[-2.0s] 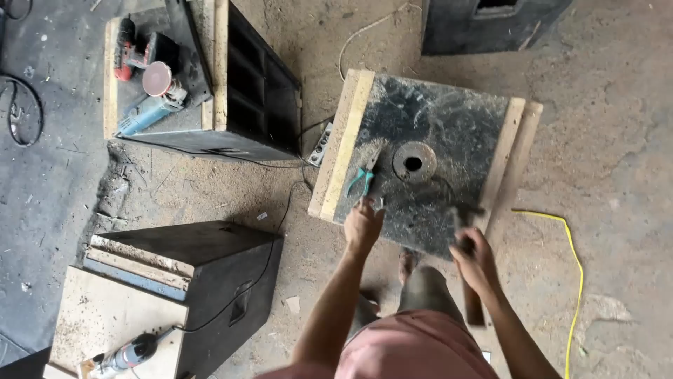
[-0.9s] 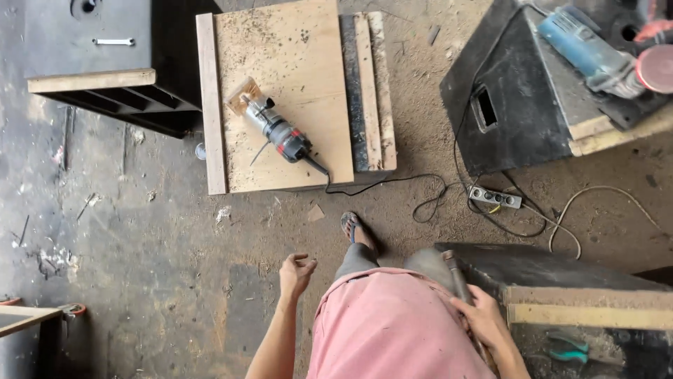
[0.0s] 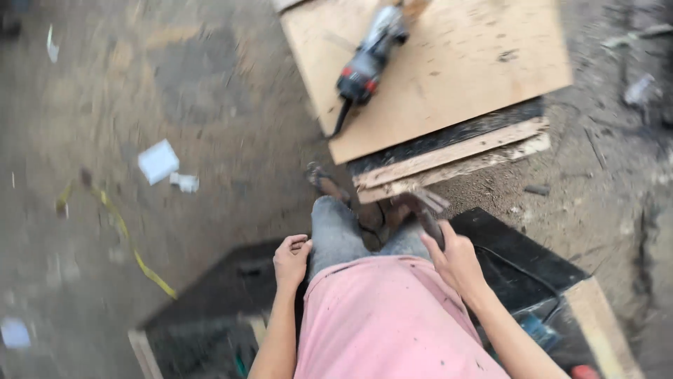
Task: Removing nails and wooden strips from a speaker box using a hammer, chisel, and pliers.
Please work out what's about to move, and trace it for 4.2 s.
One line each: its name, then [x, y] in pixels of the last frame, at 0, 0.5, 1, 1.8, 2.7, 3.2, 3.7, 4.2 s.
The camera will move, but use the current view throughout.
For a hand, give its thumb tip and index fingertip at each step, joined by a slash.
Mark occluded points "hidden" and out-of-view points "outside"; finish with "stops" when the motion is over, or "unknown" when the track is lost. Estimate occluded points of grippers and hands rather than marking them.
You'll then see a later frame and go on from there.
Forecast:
claw hammer: [431, 230] [412, 196] [424, 192] [413, 194] [636, 200] outside outside outside
left hand: [310, 244]/[305, 238] [323, 317]/[319, 314] [296, 295]/[293, 291] [289, 295]/[286, 290] [461, 215]/[443, 177] [561, 173]/[559, 128] [572, 158]/[553, 122] [582, 155]/[566, 153]
right hand: [425, 236]/[434, 229] [407, 208]/[419, 204] [421, 202]/[431, 206] [402, 206]/[416, 210] [617, 191]/[618, 207] outside outside outside

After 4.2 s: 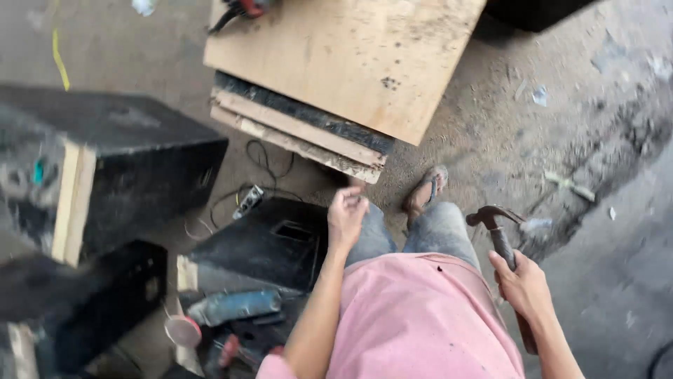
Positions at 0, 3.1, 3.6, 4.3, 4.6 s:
claw hammer: [509, 263] [574, 257] [564, 272] [547, 192] [485, 173]
blue-handled chisel: hidden [407, 222] [421, 166] [422, 149] [420, 141]
left hand: [364, 201]/[361, 193] [403, 216]/[405, 204] [429, 159]/[423, 161] [399, 141]/[422, 148] [400, 135]/[425, 136]
right hand: [491, 253]/[502, 277] [571, 272]/[575, 279] [552, 274]/[560, 293] [546, 197]/[529, 200] [490, 180]/[478, 183]

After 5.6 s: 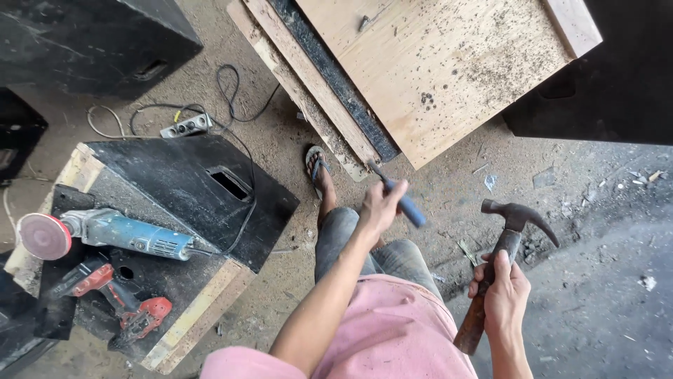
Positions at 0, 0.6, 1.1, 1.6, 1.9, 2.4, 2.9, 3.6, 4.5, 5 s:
claw hammer: [497, 263] [494, 284] [470, 286] [425, 295] [413, 308] [406, 318] [403, 297] [485, 238] [313, 156] [270, 111]
blue-handled chisel: [399, 196] [398, 204] [375, 187] [358, 178] [378, 215] [314, 150] [285, 93] [269, 25] [274, 18] [273, 13]
left hand: [403, 183]/[398, 196] [405, 194]/[396, 203] [382, 194]/[378, 196] [362, 183]/[357, 190] [375, 222]/[374, 218] [316, 151]/[323, 153] [290, 85]/[294, 89] [277, 26]/[270, 27] outside/[274, 12] outside/[268, 14]
right hand: [503, 252]/[482, 261] [500, 269]/[481, 280] [477, 272]/[458, 281] [436, 282]/[415, 286] [425, 298]/[405, 299] [416, 306]/[397, 307] [413, 286]/[395, 289] [481, 236]/[462, 248] [319, 147]/[305, 149] [285, 96]/[269, 98]

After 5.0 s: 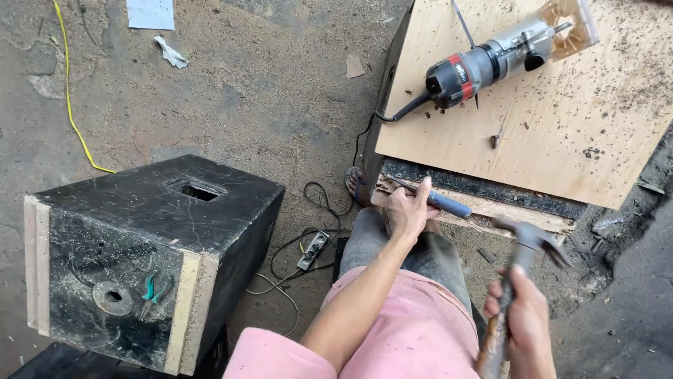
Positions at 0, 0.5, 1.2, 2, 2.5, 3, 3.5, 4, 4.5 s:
claw hammer: [513, 286] [513, 271] [497, 274] [505, 282] [497, 314] [491, 311] [486, 312] [463, 310] [471, 306]
blue-handled chisel: [431, 198] [431, 190] [430, 199] [418, 197] [357, 199] [384, 227] [391, 222] stops
left hand: [427, 178]/[421, 196] [425, 172]/[419, 193] [421, 173]/[416, 189] [403, 175]/[406, 185] [371, 175]/[368, 188] [380, 205]/[392, 209] [386, 198]/[405, 201] stops
right hand: [514, 266]/[495, 271] [509, 248]/[492, 257] [502, 248]/[484, 259] [509, 258]/[489, 265] [500, 294]/[483, 301] [492, 291]/[475, 299] [479, 300]/[476, 318] [449, 320]/[440, 298] [455, 314]/[450, 290]

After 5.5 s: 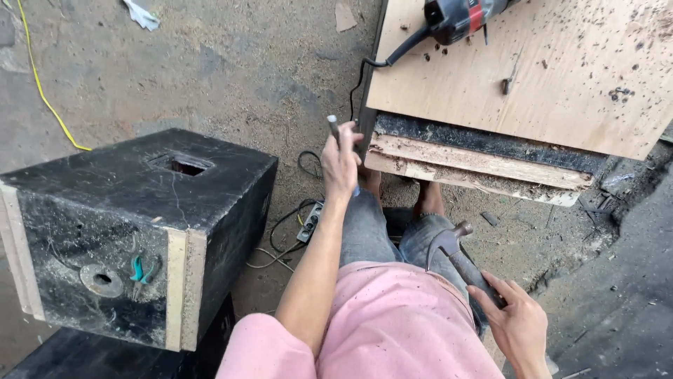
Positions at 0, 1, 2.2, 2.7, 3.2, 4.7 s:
claw hammer: [480, 284] [485, 284] [613, 74] hidden hidden outside
blue-handled chisel: [341, 149] [479, 120] [555, 23] stops
teal-handled pliers: [141, 275] [141, 275] [141, 275] [141, 275] [131, 267] outside
small strip of nails: [506, 86] [506, 86] [506, 86] hidden hidden outside
left hand: [356, 130]/[362, 127] [474, 128]/[473, 115] [383, 221]/[373, 219] [272, 242]/[269, 240] [157, 254]/[172, 252] outside
right hand: [470, 290]/[483, 275] [488, 296]/[496, 291] [627, 106]/[655, 90] unknown

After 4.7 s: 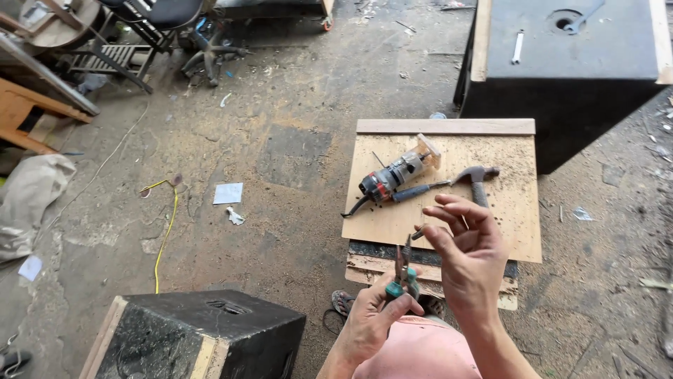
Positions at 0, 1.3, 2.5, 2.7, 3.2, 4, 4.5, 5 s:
claw hammer: [478, 192] [478, 192] [478, 192] [478, 192] [478, 192] [479, 218] [445, 223] [363, 278]
teal-handled pliers: [403, 276] [405, 281] [405, 298] [399, 299] [407, 295] [349, 264] stops
left hand: [411, 297]/[423, 311] [413, 302]/[423, 311] [398, 309]/[411, 290] [371, 300]/[403, 325] [418, 340]/[404, 305] [336, 277]/[338, 249] [330, 274]/[339, 248] [333, 274]/[344, 252]
right hand: [430, 233]/[449, 209] [412, 249]/[437, 237] [406, 295]/[393, 289] [404, 314]/[389, 292] [394, 311]/[407, 302] [483, 220]/[499, 215] [455, 247]/[464, 247] [382, 310]/[383, 316]

